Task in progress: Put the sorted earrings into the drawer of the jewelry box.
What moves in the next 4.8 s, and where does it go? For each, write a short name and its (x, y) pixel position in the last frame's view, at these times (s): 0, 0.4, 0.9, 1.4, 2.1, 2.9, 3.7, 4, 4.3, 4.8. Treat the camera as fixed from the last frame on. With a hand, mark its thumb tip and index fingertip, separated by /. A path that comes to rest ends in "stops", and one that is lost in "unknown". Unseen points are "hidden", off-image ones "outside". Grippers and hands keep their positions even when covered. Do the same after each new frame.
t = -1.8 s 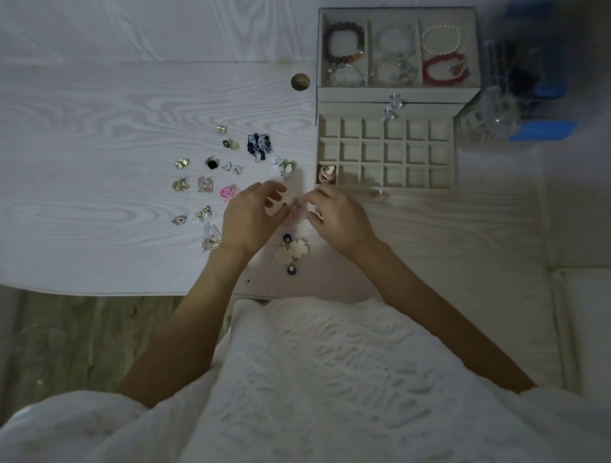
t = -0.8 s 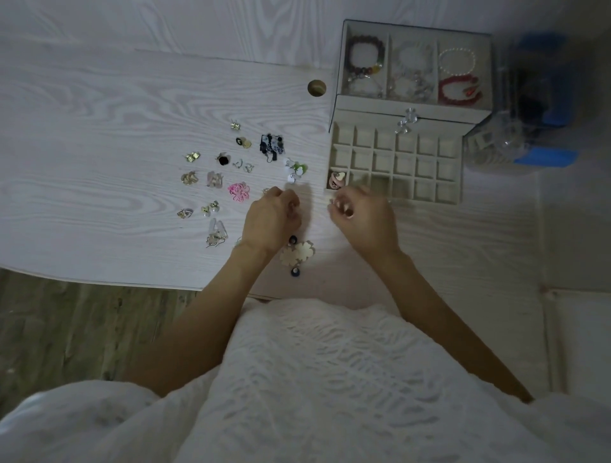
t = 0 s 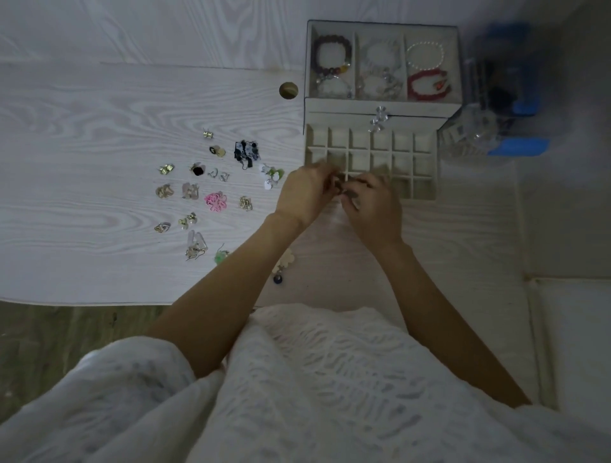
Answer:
cream flower earring with blue stud: (287, 260) (287, 260) (287, 260) (287, 260) (301, 248) (367, 182) (363, 178) (357, 187) stops
cream flower earring with blue stud: hidden hidden hidden hidden (279, 256) (328, 193) (351, 163) (351, 171) (353, 173) (362, 182)
left hand: (337, 187)/(337, 170) (329, 193)/(331, 185) (323, 198)/(328, 192) (289, 201)/(288, 200) (285, 263)/(278, 244) (328, 196)/(331, 187) (349, 167)/(351, 160) (348, 174)/(354, 165) (351, 176)/(355, 168) (355, 180)/(361, 177)
right hand: (346, 195)/(346, 190) (345, 196)/(344, 188) (348, 189)/(343, 182) (328, 218)/(322, 211) (303, 252)/(297, 228) (356, 183)/(360, 181) (372, 178)/(370, 179) (370, 189)/(367, 192) (362, 186)/(361, 181) (367, 186)/(366, 177)

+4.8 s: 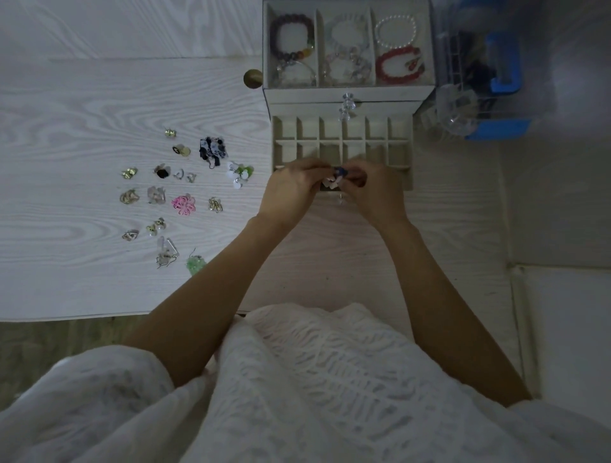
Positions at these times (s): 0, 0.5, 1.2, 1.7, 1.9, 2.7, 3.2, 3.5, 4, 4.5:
green leaf earrings: (196, 263) (196, 263) (196, 263) (196, 263) (196, 263) (196, 263) (197, 261) (204, 262) (217, 254) (283, 173)
left hand: (324, 176)/(332, 172) (328, 181)/(325, 174) (332, 169)/(327, 167) (319, 171)/(321, 174) (323, 177)/(318, 174) (200, 258)/(194, 244) (198, 270)/(188, 259) (192, 270)/(191, 262) (205, 263)/(206, 257) (271, 175)/(271, 168)
right hand: (340, 180)/(338, 170) (337, 177)/(337, 169) (336, 178)/(337, 175) (335, 171)/(338, 171) (336, 173)/(334, 173) (258, 242)/(250, 239) (205, 273)/(186, 253) (217, 252)/(213, 247) (220, 258)/(221, 246) (299, 168)/(301, 161)

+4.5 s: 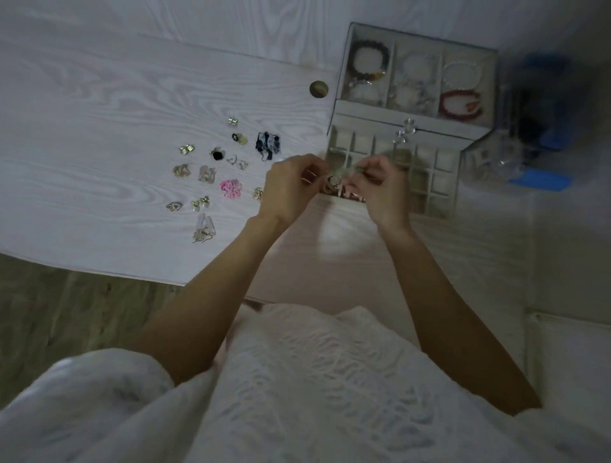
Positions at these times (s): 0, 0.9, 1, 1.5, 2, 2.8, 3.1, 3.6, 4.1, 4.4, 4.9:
green leaf earrings: (336, 178) (335, 157) (335, 158) hidden hidden (334, 157) stops
black and white ribbon earring: (273, 145) (273, 145) (273, 145) (273, 145) (273, 145) (272, 142) (280, 142) (356, 141) (365, 156) (355, 167) (355, 167)
black and white ribbon earring: (263, 145) (263, 145) (263, 145) (263, 145) (263, 145) (263, 140) (266, 140) (271, 143) (350, 134) (355, 150) (359, 157)
left hand: (324, 177)/(326, 171) (328, 156)/(331, 149) (327, 156)/(328, 144) (325, 160)/(329, 153) (324, 169)/(324, 151) (260, 141)/(256, 130) (264, 141)/(259, 128) (267, 140)/(267, 137) (353, 140)/(354, 131) (355, 150)/(357, 143) (340, 154)/(345, 141)
right hand: (351, 176)/(356, 170) (338, 164)/(333, 146) (342, 164)/(337, 145) (335, 158)/(338, 157) (329, 160)/(334, 155) (281, 139)/(276, 133) (287, 133)/(285, 132) (358, 134)/(359, 134) (368, 150)/(366, 145) (359, 164)/(366, 148) (367, 163)/(367, 150)

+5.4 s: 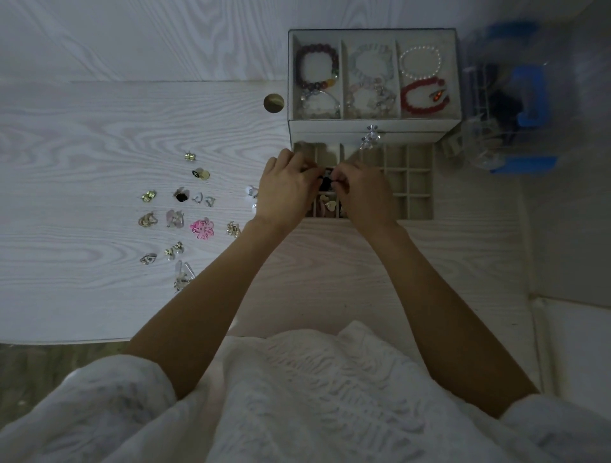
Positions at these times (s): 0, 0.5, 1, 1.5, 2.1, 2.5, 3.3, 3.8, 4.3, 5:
white and green flower earring: (255, 203) (255, 203) (255, 203) (259, 202) (263, 200) (309, 166) hidden hidden (303, 158) (303, 158)
white and green flower earring: hidden hidden hidden hidden (251, 196) (249, 194) (306, 156) stops
left hand: (316, 180)/(315, 178) (319, 183)/(319, 180) (311, 184)/(316, 184) (261, 195)/(275, 189) (252, 204)/(257, 190) (246, 196)/(252, 190) (299, 163)/(306, 143) (299, 169)/(301, 159) (237, 193)/(252, 180) (196, 235)/(195, 225)
right hand: (335, 184)/(334, 178) (337, 181)/(334, 174) (335, 174)/(331, 175) (314, 190)/(308, 184) (263, 197)/(268, 182) (303, 164)/(304, 165) (323, 174)/(311, 167) (320, 173)/(313, 170) (307, 187)/(299, 181) (206, 234)/(206, 216)

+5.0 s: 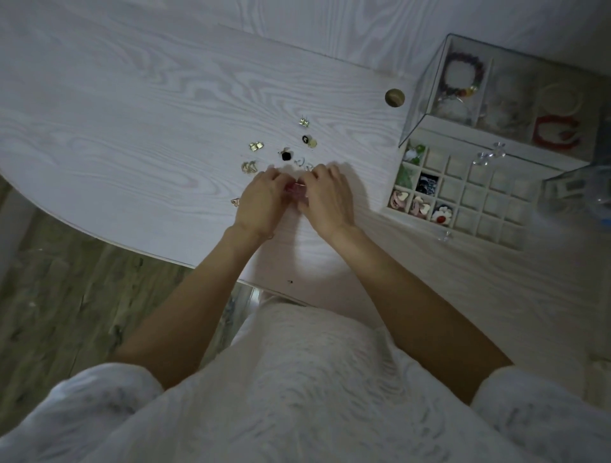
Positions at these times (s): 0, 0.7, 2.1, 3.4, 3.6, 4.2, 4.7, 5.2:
pink flower earrings: (297, 188) (311, 189) (449, 190) stops
clear crystal drop earring: (269, 225) (269, 225) (269, 225) (269, 225) (269, 225) (269, 225) (287, 227) (306, 225)
clear crystal drop earring: (261, 228) (261, 228) (261, 228) (261, 228) (261, 227) (262, 225) (273, 224) (279, 233)
left hand: (289, 194)/(289, 185) (303, 191)/(295, 191) (436, 190)/(451, 181) (437, 191)/(443, 184) (356, 186)/(360, 180) (266, 230)/(256, 223) (264, 231)/(262, 228) (270, 237)/(265, 215)
right hand: (299, 195)/(303, 180) (315, 183)/(320, 181) (470, 203)/(467, 190) (445, 203)/(440, 189) (379, 208)/(370, 197) (282, 224)/(268, 212) (297, 226)/(302, 226) (317, 227)/(315, 215)

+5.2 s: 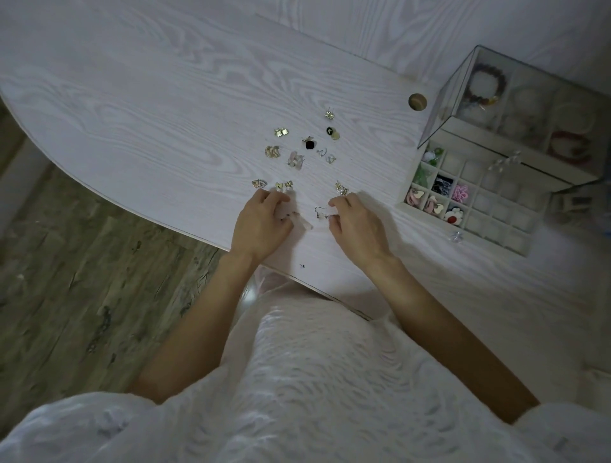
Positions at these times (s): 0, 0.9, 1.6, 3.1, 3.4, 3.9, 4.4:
clear crystal drop earring: (323, 213) (347, 232) (447, 163) hidden (450, 165) stops
clear crystal drop earring: (296, 218) (320, 217) (400, 172) hidden (448, 164) stops
left hand: (287, 220)/(284, 199) (318, 220)/(325, 212) (407, 172)/(417, 167) (454, 168)/(455, 166) (340, 188)/(345, 179) (333, 189)/(338, 184) (343, 190)/(344, 190)
right hand: (334, 215)/(333, 204) (357, 232)/(349, 228) (452, 165)/(449, 159) (464, 183)/(458, 170) (372, 201)/(366, 189) (351, 193)/(353, 184) (354, 191)/(353, 188)

